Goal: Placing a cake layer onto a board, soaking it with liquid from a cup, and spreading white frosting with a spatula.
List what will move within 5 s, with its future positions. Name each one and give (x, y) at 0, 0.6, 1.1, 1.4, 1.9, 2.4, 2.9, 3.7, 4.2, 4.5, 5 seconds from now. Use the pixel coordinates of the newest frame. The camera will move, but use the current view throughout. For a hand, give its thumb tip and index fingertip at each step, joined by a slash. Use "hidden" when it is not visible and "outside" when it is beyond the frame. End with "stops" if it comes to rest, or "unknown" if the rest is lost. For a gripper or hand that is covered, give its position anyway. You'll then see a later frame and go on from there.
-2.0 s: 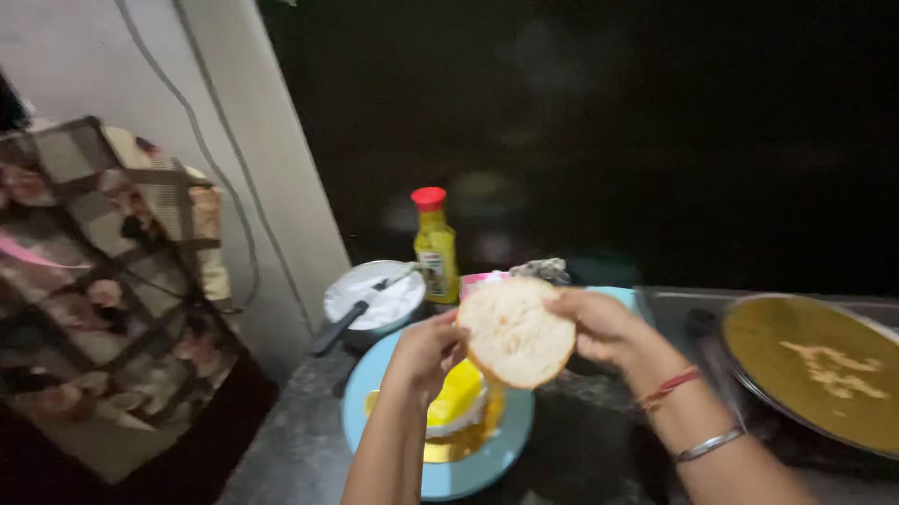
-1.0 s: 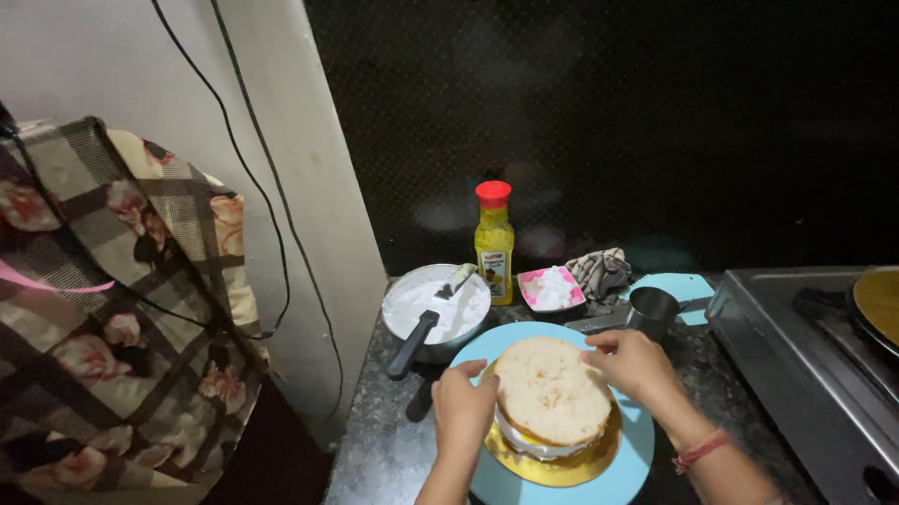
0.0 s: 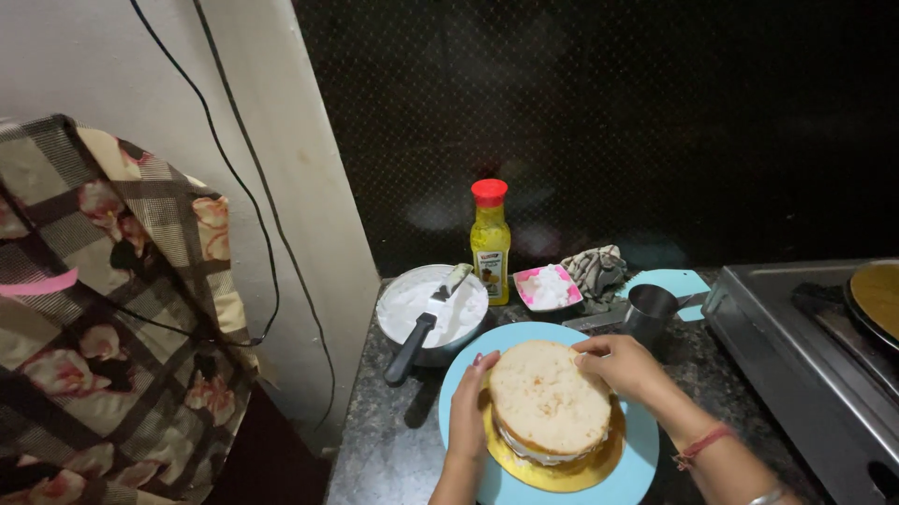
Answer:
round sponge cake layer: (549, 396) (557, 390) (559, 381) (557, 374) (557, 370) (554, 370) (554, 368) (558, 373) (558, 366) stops
gold board with frosted cake base: (552, 459) (557, 457) (559, 446) (559, 443) (559, 440) (556, 434) (557, 429) (556, 417) (563, 386) stops
light blue cake turntable: (549, 424) (551, 422) (558, 416) (558, 412) (561, 400) stops
left hand: (473, 366)/(496, 356) (490, 364)/(498, 350) (461, 380)/(469, 375) (529, 401)/(485, 355) (565, 439)/(499, 356) (548, 408)/(481, 368) (484, 335)/(491, 321) (505, 318)/(520, 319) (506, 319)/(517, 317) (484, 314)/(501, 309) (491, 319)/(510, 316)
right hand: (579, 363)/(576, 354) (605, 359)/(598, 348) (624, 355)/(617, 345) (622, 356)/(620, 346) (581, 434)/(600, 335) (613, 384)/(619, 345) (628, 371)/(624, 380) (619, 355)/(609, 335) (619, 353)/(611, 331) (670, 328)/(694, 294) (661, 323)/(669, 319)

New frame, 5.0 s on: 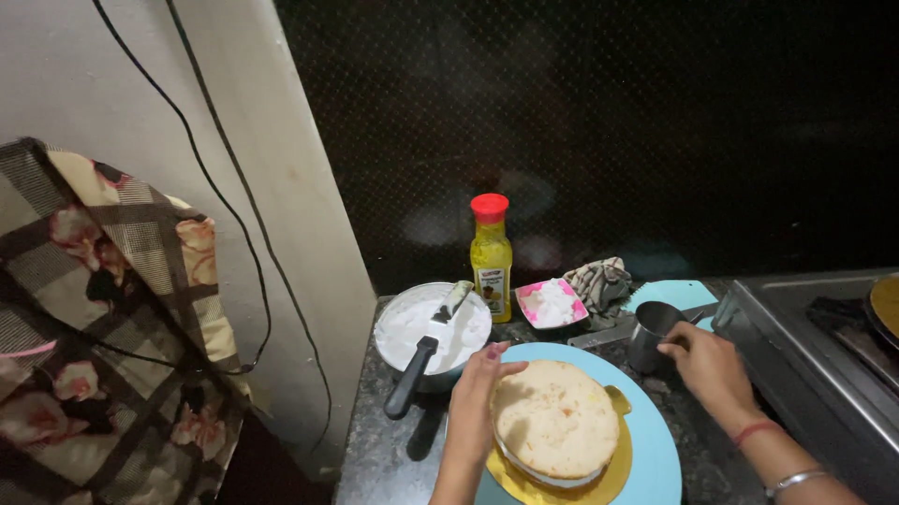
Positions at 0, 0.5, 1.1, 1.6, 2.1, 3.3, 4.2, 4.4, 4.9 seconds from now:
steel cup: (653, 337) (599, 335) (543, 385) (522, 393) (480, 400) (446, 422) (456, 426) (468, 430) (479, 430)
steel spoon: (695, 313) (648, 310) (577, 378) (568, 385) (580, 361) (548, 385) (539, 367) (519, 398) (529, 413)
left hand: (482, 351)/(503, 345) (577, 384)/(537, 336) (561, 423)/(523, 356) (531, 432)/(495, 363) (500, 434)/(452, 371) (485, 447)/(431, 395) (487, 457)/(433, 395) (487, 462)/(446, 396) (491, 472)/(458, 397)
right hand: (662, 346)/(670, 342) (646, 345)/(644, 332) (606, 356)/(597, 331) (618, 361)/(601, 363) (660, 339)/(634, 345) (596, 369)/(583, 369) (625, 341)/(599, 351) (569, 367)/(557, 377) (571, 382)/(567, 391)

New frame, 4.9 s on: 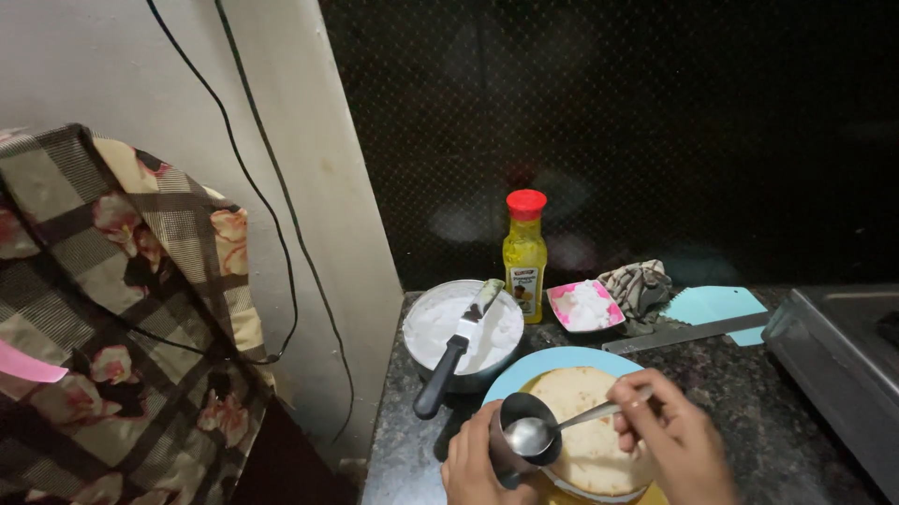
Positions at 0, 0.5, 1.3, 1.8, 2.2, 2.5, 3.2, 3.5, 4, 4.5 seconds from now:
steel cup: (523, 436) (505, 433) (500, 434) (507, 442) (521, 433) (517, 434) (490, 425) (491, 428) (494, 433) (528, 437)
steel spoon: (573, 421) (625, 399) (592, 393) (609, 378) (566, 413) (566, 419) (616, 401) (604, 400) (598, 379) (566, 422)
left hand: (530, 480)/(496, 399) (522, 465)/(480, 399) (525, 468)/(473, 400) (528, 475)/(483, 403) (523, 478)/(497, 393) (523, 479)/(493, 396) (517, 459)/(469, 392) (521, 462)/(472, 391) (522, 464)/(473, 394) (535, 474)/(500, 400)
right hand: (619, 391)/(614, 400) (687, 378)/(671, 386) (639, 376)/(631, 379) (665, 365)/(656, 359) (602, 397)/(592, 389) (613, 400)/(605, 401) (672, 389)/(659, 387) (655, 385)/(642, 386) (642, 384)/(632, 377) (580, 399)/(575, 406)

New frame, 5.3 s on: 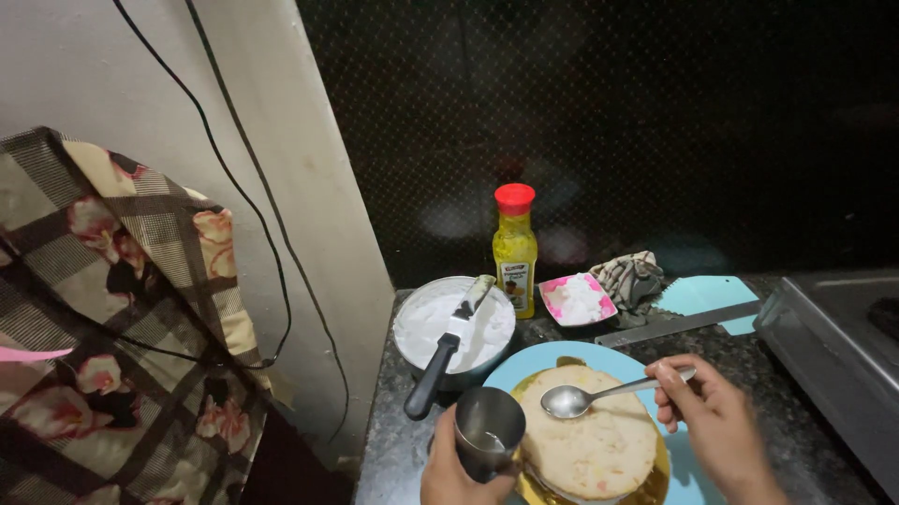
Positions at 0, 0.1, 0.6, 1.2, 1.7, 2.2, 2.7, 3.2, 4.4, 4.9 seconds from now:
steel cup: (489, 431) (479, 422) (485, 427) (503, 440) (506, 421) (492, 425) (484, 420) (496, 440) (493, 425) (501, 440)
steel spoon: (608, 391) (604, 391) (584, 392) (586, 386) (565, 396) (622, 387) (590, 386) (613, 382) (625, 388) (607, 382)
right hand: (662, 369)/(645, 374) (657, 369)/(644, 375) (632, 373)/(620, 373) (672, 359)/(649, 361) (626, 371)/(613, 376) (672, 364)/(656, 372) (641, 363)/(626, 369) (658, 367)/(649, 373) (684, 364)/(665, 370) (655, 364)/(643, 367)

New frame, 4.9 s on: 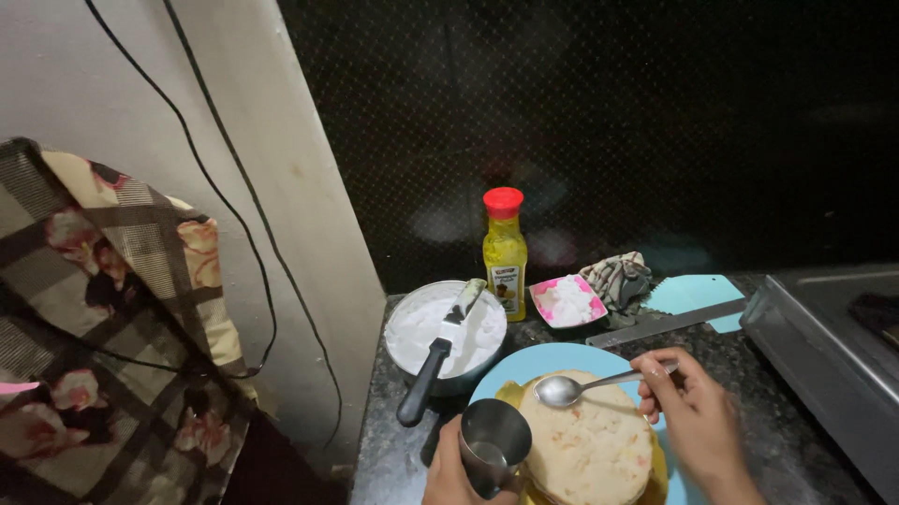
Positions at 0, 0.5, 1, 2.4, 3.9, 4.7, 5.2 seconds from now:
steel cup: (494, 443) (502, 452) (519, 435) (492, 436) (501, 433) (492, 437) (494, 441)
steel spoon: (598, 383) (591, 368) (572, 405) (600, 379) (610, 384) (625, 386) (617, 384)
left hand: (510, 483)/(471, 407) (519, 471)/(482, 423) (533, 462)/(486, 396) (520, 474)/(476, 401) stops
right hand: (645, 364)/(634, 367) (632, 362)/(624, 361) (640, 374)/(626, 380) (646, 363)/(635, 365) (676, 359)/(654, 364) (680, 365)/(666, 372) (670, 367)/(655, 370)

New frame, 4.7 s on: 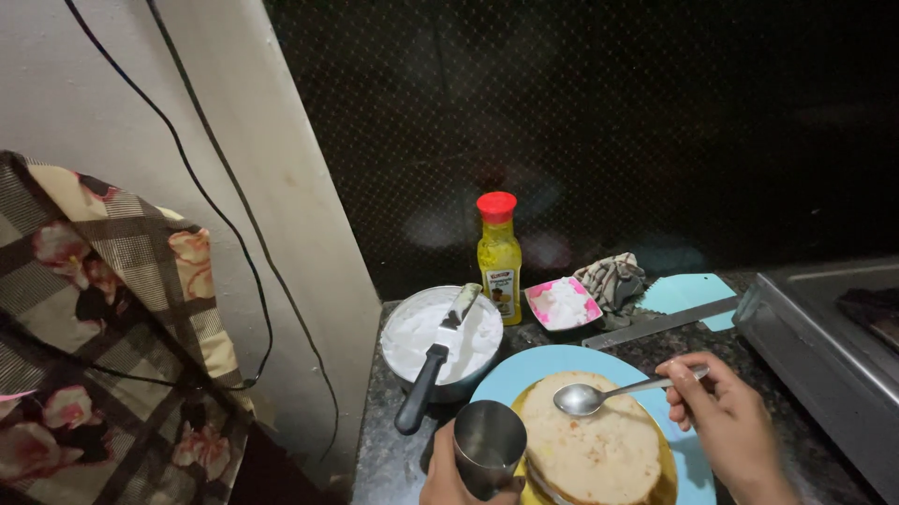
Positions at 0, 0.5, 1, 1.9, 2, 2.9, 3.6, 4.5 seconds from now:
steel cup: (489, 446) (491, 450) (493, 454) (528, 436) (534, 432) (497, 441) (510, 458) (499, 448)
steel spoon: (620, 390) (612, 389) (598, 382) (565, 424) (572, 424) (620, 384) (615, 374) (601, 402)
left hand: (517, 485)/(468, 409) (520, 485)/(469, 409) (522, 490)/(474, 413) (531, 480)/(495, 397) (537, 477)/(500, 391) (520, 477)/(477, 402) (540, 487)/(489, 427) (519, 488)/(478, 417)
right hand: (673, 368)/(659, 375) (663, 371)/(649, 374) (645, 364)/(634, 366) (609, 391)/(605, 407) (593, 398)/(591, 408) (672, 367)/(661, 372) (671, 367)/(659, 368) (666, 376)/(646, 382)

